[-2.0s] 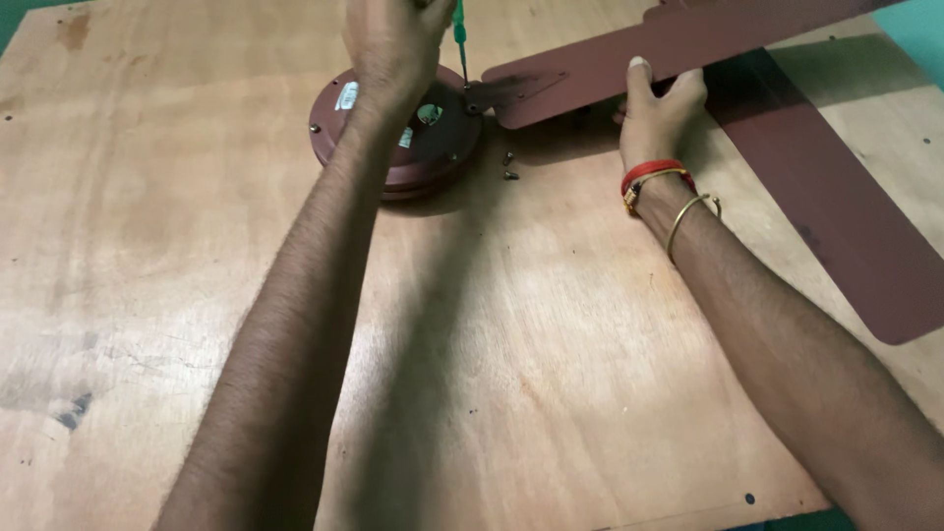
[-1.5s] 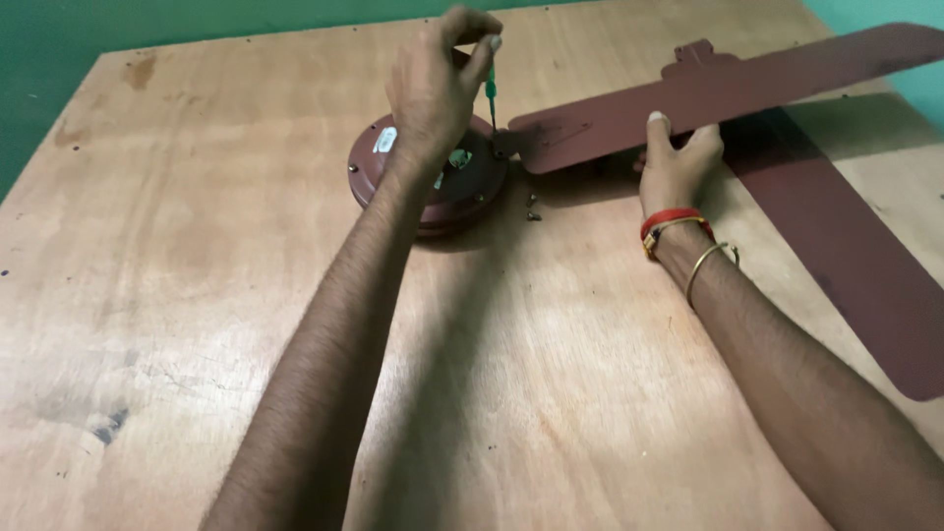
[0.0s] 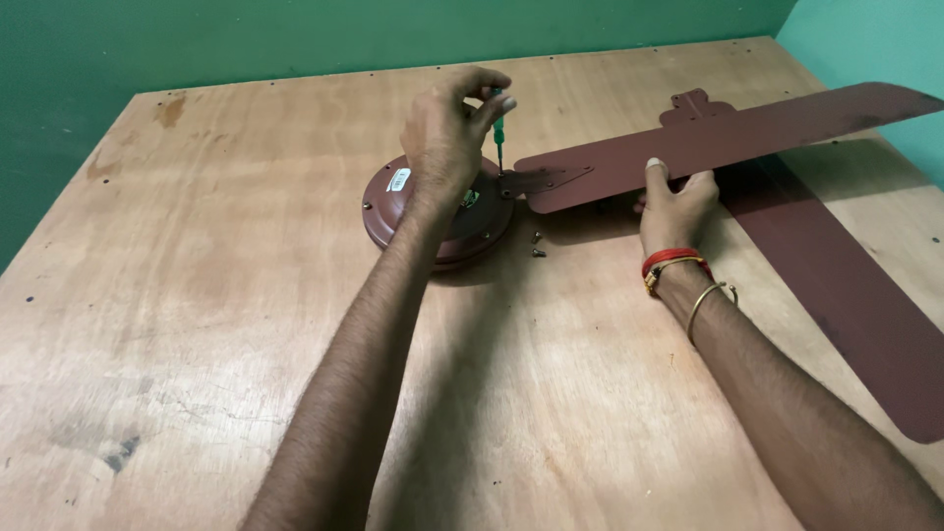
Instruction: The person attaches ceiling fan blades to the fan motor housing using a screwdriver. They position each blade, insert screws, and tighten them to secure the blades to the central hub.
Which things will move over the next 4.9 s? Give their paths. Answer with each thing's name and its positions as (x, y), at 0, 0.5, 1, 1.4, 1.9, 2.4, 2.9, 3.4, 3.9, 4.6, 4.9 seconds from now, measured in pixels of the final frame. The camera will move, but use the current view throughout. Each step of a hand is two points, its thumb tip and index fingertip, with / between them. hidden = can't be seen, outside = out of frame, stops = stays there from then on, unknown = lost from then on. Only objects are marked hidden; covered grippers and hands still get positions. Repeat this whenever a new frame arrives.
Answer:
green-handled screwdriver: (499, 130) (499, 125) (488, 90) hidden hidden hidden hidden (495, 176) (489, 170) (481, 161) (485, 163)
left hand: (511, 100)/(501, 83) (499, 95)/(510, 83) (484, 46)/(504, 28) (527, 253)/(536, 222) (510, 200)/(515, 191) (499, 194)/(500, 191) (501, 184)/(500, 183) (499, 187)/(508, 187) (502, 189)/(513, 165) (512, 184)/(504, 154) (509, 186)/(508, 167)

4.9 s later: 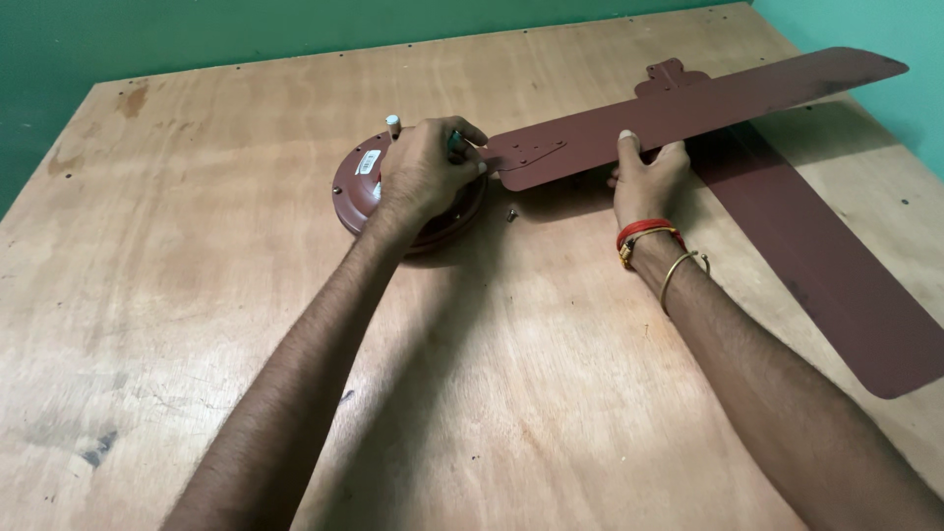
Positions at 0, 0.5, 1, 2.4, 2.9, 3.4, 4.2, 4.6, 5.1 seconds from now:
green-handled screwdriver: (454, 142) (457, 140) (449, 138) (460, 143) (453, 140) (457, 145) (461, 142) (460, 140) (460, 121)
left hand: (480, 164)/(478, 145) (484, 164)/(481, 150) (478, 163)/(476, 140) (486, 164)/(477, 148) (479, 161)/(475, 145) (481, 163)/(477, 149) (478, 165)/(477, 143) (486, 164)/(474, 133) (449, 51)/(458, 51)

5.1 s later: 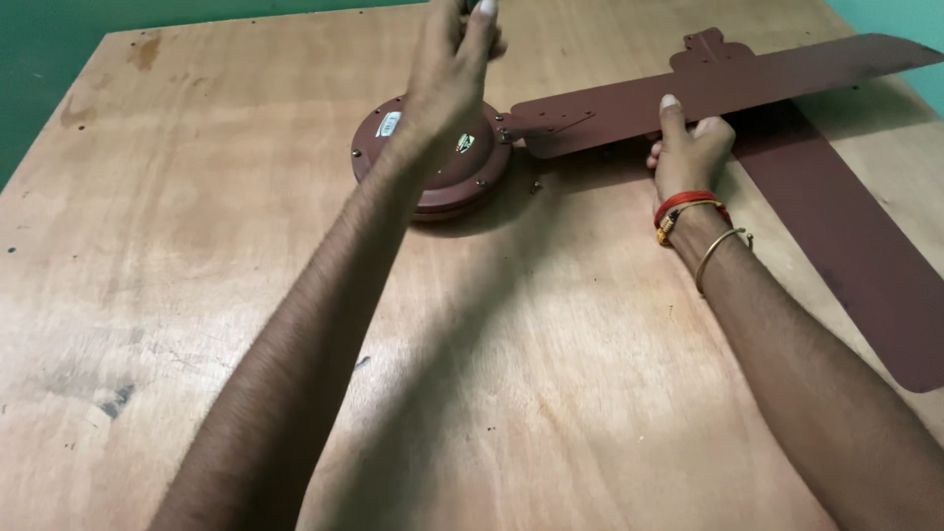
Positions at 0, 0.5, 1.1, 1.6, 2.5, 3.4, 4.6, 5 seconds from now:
green-handled screwdriver: (494, 88) (497, 64) (501, 70) (500, 73) (505, 79) (501, 81) stops
left hand: (491, 10)/(499, 11) (505, 30)/(503, 20) (512, 42)/(508, 31) (513, 44)/(497, 20) (514, 45)/(501, 24) (500, 51)/(506, 23) (503, 46)/(494, 23) (507, 45)/(494, 27)

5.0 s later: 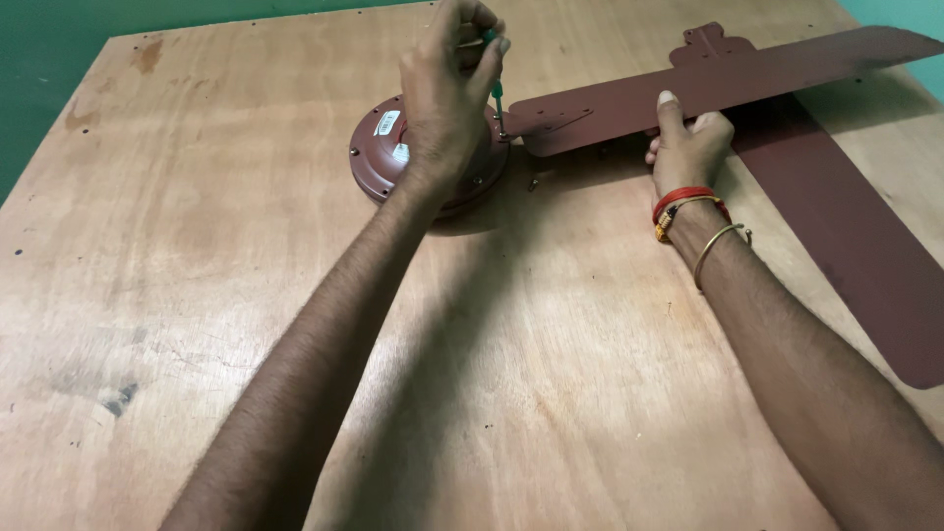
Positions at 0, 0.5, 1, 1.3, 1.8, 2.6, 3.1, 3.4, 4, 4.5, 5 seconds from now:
green-handled screwdriver: (496, 83) (502, 65) (500, 83) (503, 84) (495, 76) (522, 74) (458, 208) (450, 208) hidden hidden hidden
round maroon fan motor housing: (429, 152) (429, 152) (429, 152) (429, 152) (429, 152) (429, 152) (429, 152) (429, 152) (433, 152) (424, 146) (423, 190)
maroon fan blade: (723, 86) (724, 87) (725, 87) (724, 85) (724, 83) (723, 83) (723, 86) (722, 87) (660, 70) (570, 39) (545, 62)
left hand: (503, 40)/(489, 23) (519, 47)/(495, 31) (509, 49)/(497, 26) (522, 54)/(504, 27) (515, 56)/(496, 37) (530, 76)/(546, 47) (531, 204)/(534, 184) (526, 200)/(534, 173) (378, 86)/(373, 83) (366, 100)/(358, 95) (361, 154)/(348, 148)
right hand: (666, 94)/(669, 113) (667, 93)/(668, 110) (667, 93)/(667, 110) (667, 93)/(668, 108) (668, 90)/(668, 108) (667, 92)/(669, 113) (675, 90)/(670, 112) (687, 87)/(669, 120) (684, 102)/(691, 83) (468, 171)/(487, 129) (455, 217)/(471, 161)

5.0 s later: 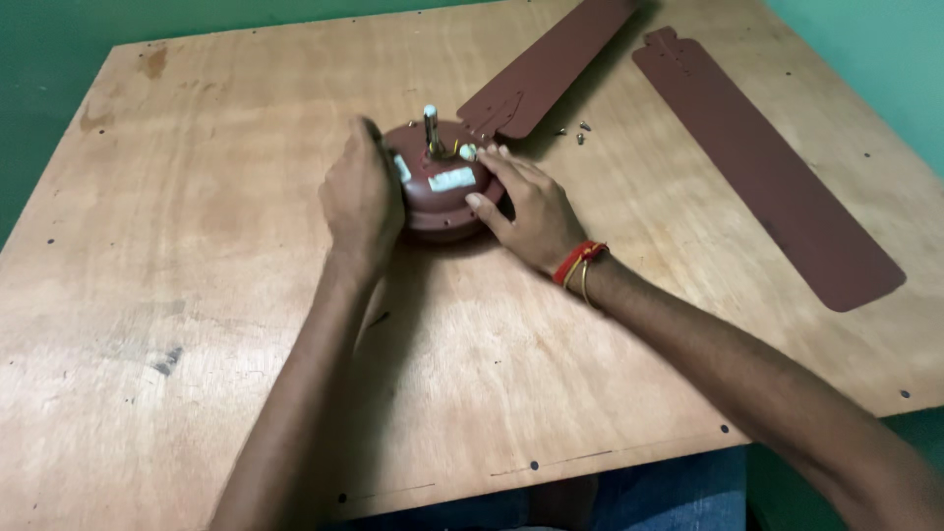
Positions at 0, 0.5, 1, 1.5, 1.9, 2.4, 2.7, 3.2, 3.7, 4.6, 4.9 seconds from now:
green-handled screwdriver: hidden hidden hidden (419, 233) (398, 230) (410, 238) (348, 220) (244, 270) (242, 337) (280, 235) (214, 243)
round maroon fan motor housing: (440, 177) (448, 195) (440, 196) (429, 194) stops
maroon fan blade: (549, 62) (552, 68) (545, 65) (526, 67) stops
maroon fan blade: (761, 164) (761, 164) (776, 152) (791, 134) (647, 131) (464, 244) (399, 297) (322, 348) (283, 371) outside (56, 154)
left hand: (383, 146)/(372, 140) (384, 167)/(371, 164) (382, 175)/(373, 166) (424, 200)/(422, 184) (444, 206)/(453, 198) (470, 216)/(482, 201) (407, 184)/(413, 168) (304, 233)/(321, 228) (290, 265)/(324, 263) (253, 184)/(261, 168) (147, 135)/(156, 135)
right hand: (471, 198)/(483, 150) (649, 128)/(675, 95) (703, 163)/(781, 141) (725, 128)/(790, 103) (637, 112)/(635, 92) (521, 213)/(516, 187) (480, 261)/(466, 215) (378, 287)/(369, 214) (324, 255)/(316, 238) (319, 113)/(302, 126) (364, 124)/(354, 124)

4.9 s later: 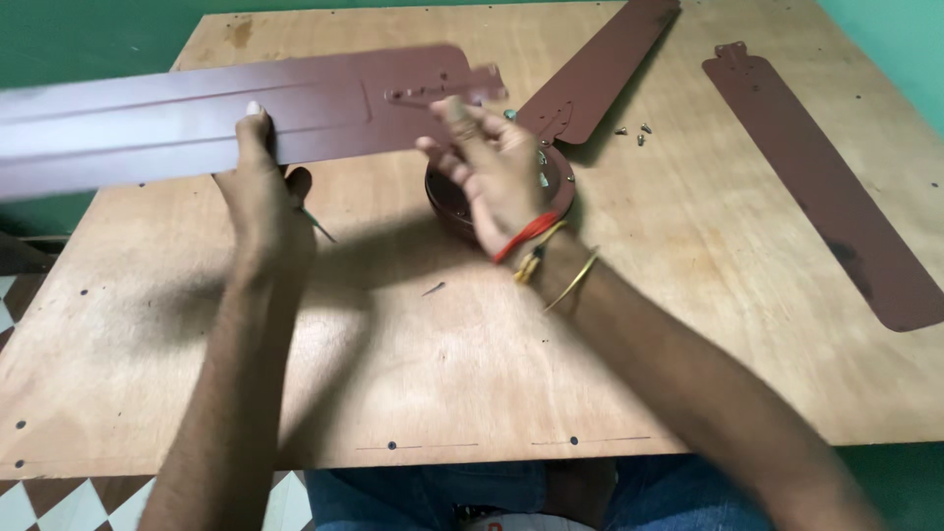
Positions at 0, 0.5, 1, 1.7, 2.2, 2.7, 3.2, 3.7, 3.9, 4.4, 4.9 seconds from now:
green-handled screwdriver: (307, 215) (362, 209) (349, 224) (357, 223) (426, 269) (426, 269) (426, 269) (389, 267) (434, 119) (452, 79) (449, 88)
maroon fan blade: (199, 122) (206, 156) (249, 154) (259, 156) (249, 161) (230, 140) (231, 138) (227, 144) (238, 146) (249, 139) (254, 141)
left hand: (255, 112)/(259, 113) (336, 133)/(340, 145) (350, 153)/(350, 158) (354, 150)/(353, 154) (355, 156)/(352, 145) (352, 150)/(346, 135) (350, 148)/(345, 134) (343, 142)/(342, 133) (348, 147)/(345, 136) (353, 146)/(350, 134) (357, 147)/(350, 135)
right hand: (454, 116)/(441, 115) (453, 128)/(451, 138) (443, 112)/(438, 102) (362, 244)/(383, 256) (437, 144)/(441, 136) (451, 128)/(441, 125) (419, 124)/(423, 115) (411, 269)/(385, 244) (444, 143)/(439, 119) (455, 64)/(466, 61) (451, 78)/(464, 67)

